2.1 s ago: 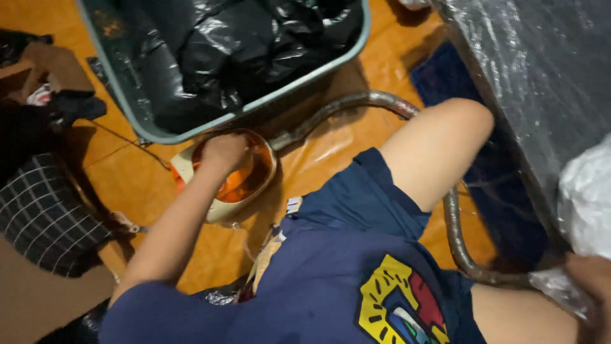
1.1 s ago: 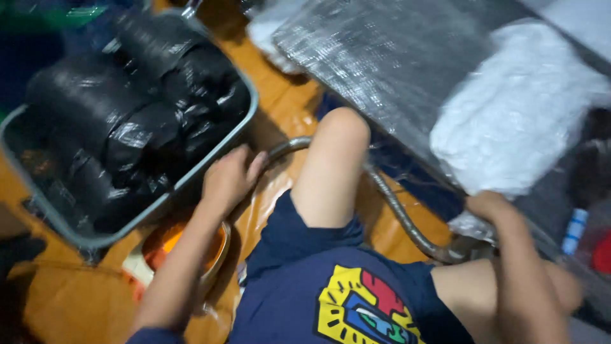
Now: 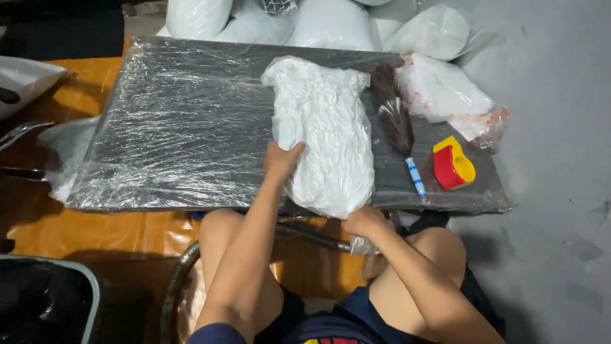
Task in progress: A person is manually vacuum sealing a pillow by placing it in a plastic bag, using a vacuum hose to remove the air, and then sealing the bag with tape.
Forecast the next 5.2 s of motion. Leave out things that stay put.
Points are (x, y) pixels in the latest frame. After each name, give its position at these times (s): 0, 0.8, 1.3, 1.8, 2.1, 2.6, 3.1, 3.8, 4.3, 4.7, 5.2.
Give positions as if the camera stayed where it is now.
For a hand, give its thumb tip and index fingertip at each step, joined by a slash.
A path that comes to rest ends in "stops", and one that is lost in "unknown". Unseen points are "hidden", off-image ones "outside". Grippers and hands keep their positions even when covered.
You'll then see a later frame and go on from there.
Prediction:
white pillow in clear plastic bag: (323, 136) (312, 135) (315, 140) (314, 138) (317, 106) (317, 132) (319, 135) (315, 131) (320, 128) stops
left hand: (303, 145)/(280, 148) (368, 197)/(370, 156) (314, 160)/(295, 152) (310, 142)/(285, 146) (384, 164)/(369, 122) (358, 197)/(359, 164) (333, 215)/(322, 225) (335, 210)/(328, 214) (339, 205)/(336, 208) (340, 214)/(340, 214) (339, 214)/(340, 215)
right hand: (346, 220)/(354, 216) (320, 244)/(327, 235) (329, 235)/(337, 229) (321, 232)/(332, 232) (330, 212)/(326, 210) (327, 230)/(340, 220) (332, 213)/(341, 219) (338, 214)/(337, 218) (343, 231)/(344, 208) (339, 224)/(343, 209) (335, 248)/(344, 212)

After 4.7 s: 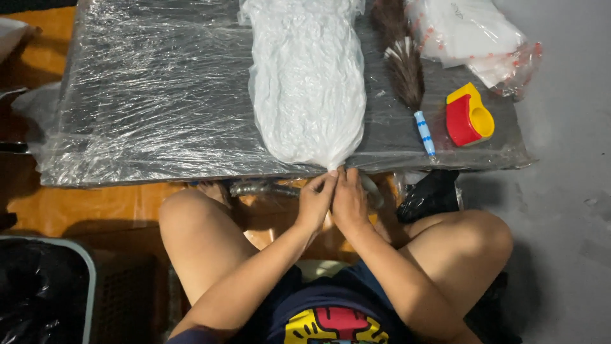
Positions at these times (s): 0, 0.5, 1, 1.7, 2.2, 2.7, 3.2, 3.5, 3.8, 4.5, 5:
white pillow in clear plastic bag: (307, 78) (310, 80) (307, 82) (313, 83) (318, 81) (322, 83) (318, 83) (316, 85) (314, 81) (305, 76) (304, 81)
left hand: (335, 174)/(336, 174) (335, 174)/(337, 174) (334, 176)/(337, 177) (334, 176)/(340, 180) (333, 175)/(337, 182) (333, 175)/(334, 183) (331, 176)/(335, 184) (327, 177)/(332, 187) (318, 178)/(324, 188) (310, 170)/(318, 175) (309, 168)/(319, 174)
right hand: (336, 184)/(339, 168) (331, 210)/(339, 172) (331, 207)/(331, 180) (353, 197)/(346, 188) (354, 204)/(345, 199) (332, 217)/(329, 206) (345, 187)/(346, 183) (338, 166)/(330, 181) (319, 158)/(321, 179) (314, 162)/(315, 173) (350, 183)/(350, 176)

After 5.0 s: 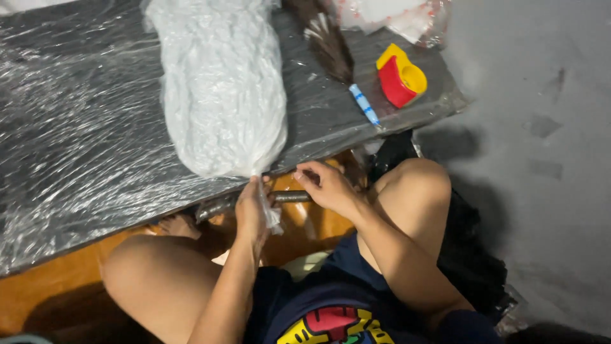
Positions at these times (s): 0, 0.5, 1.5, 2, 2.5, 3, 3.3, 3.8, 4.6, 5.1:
red and yellow tape dispenser: (401, 76) (401, 76) (402, 67) (400, 68) (342, 143) (300, 169) (287, 174) (285, 175) (290, 172) (294, 170)
left hand: (255, 174)/(268, 176) (263, 173)/(272, 183) (260, 175)/(274, 174) (259, 174)/(273, 175) (265, 167)/(280, 174) (260, 172)/(276, 177) (238, 173)/(270, 167) (253, 175)/(266, 169) (259, 174)/(271, 166) (261, 172)/(274, 165)
right hand: (299, 177)/(299, 169) (344, 148)/(341, 143) (395, 81)/(411, 76) (420, 75)/(415, 75) (367, 123)/(360, 138) (318, 159)/(311, 160) (306, 165)/(307, 169) (305, 165)/(307, 171) (309, 162)/(311, 169) (313, 160)/(313, 166)

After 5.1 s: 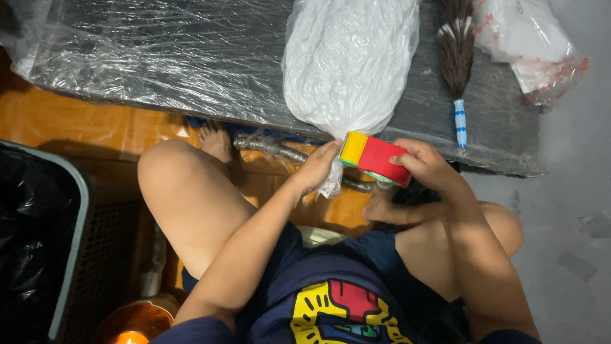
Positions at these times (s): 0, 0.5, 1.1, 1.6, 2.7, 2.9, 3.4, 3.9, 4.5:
white pillow in clear plastic bag: (350, 55) (351, 56) (351, 56) (353, 58) (351, 62) (352, 63) (352, 65) (356, 66) (357, 66)
red and yellow tape dispenser: (376, 159) (377, 159) (377, 160) (378, 160) (416, 178) (425, 186) (421, 195) (395, 192) (372, 187)
strip of clear tape: hidden hidden hidden hidden (362, 159) (368, 164) (366, 166) (359, 167) (349, 165)
left hand: (337, 144)/(346, 144) (336, 145)/(347, 149) (341, 143)/(350, 146) (341, 148)/(351, 154) (341, 143)/(345, 157) (341, 144)/(344, 158) (341, 144)/(342, 159) (344, 147)/(341, 161) (350, 151)/(337, 165)
right hand: (396, 159)/(393, 165) (399, 159)/(391, 161) (399, 160)/(390, 161) (393, 161)/(391, 165) (428, 183)/(435, 189) (438, 190)/(442, 193) (432, 199)/(436, 202) (399, 196)/(411, 201) (369, 184)/(388, 189)

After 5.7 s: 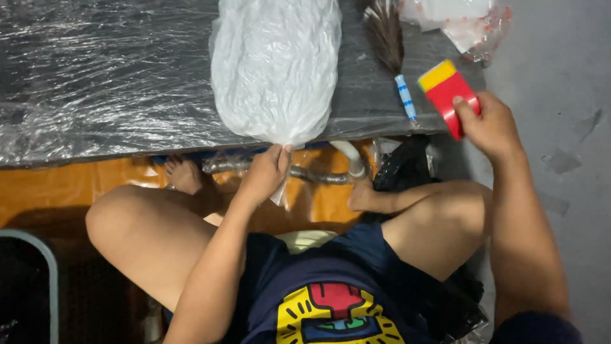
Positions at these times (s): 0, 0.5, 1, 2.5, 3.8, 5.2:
red and yellow tape dispenser: (450, 96) (440, 75) (434, 74) stops
left hand: (287, 149)/(283, 165) (284, 149)/(282, 165) (286, 148)/(286, 165) (282, 149)/(291, 172) (276, 156)/(289, 162) (291, 165)/(298, 165)
right hand: (461, 104)/(466, 111) (437, 88)/(453, 80) (315, 154)/(309, 143) (294, 163)/(289, 157) (225, 159)/(209, 182) (270, 168)/(269, 171)

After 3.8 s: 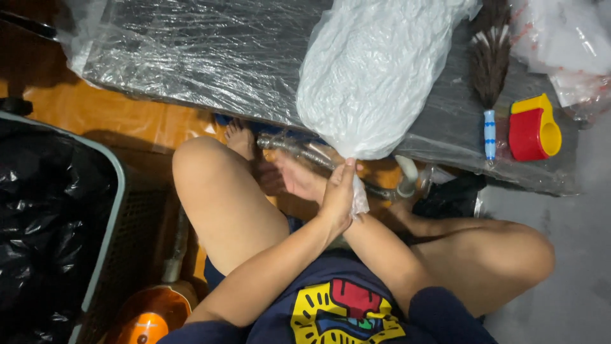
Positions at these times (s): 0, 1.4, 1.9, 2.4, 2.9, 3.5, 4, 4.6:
white pillow in clear plastic bag: (374, 72) (379, 64) (384, 75) (384, 81) (382, 82) stops
left hand: (349, 158)/(359, 167) (362, 171)/(368, 173) (371, 172)/(373, 173) (372, 176)/(373, 176) (370, 178)/(368, 178) (372, 182)/(367, 181) stops
right hand: (297, 144)/(273, 160) (350, 170)/(349, 172) (403, 179)/(394, 178) (396, 189)/(384, 184) (437, 179)/(424, 175) (386, 178)/(389, 172) (391, 179)/(390, 174) (380, 188)/(381, 176)

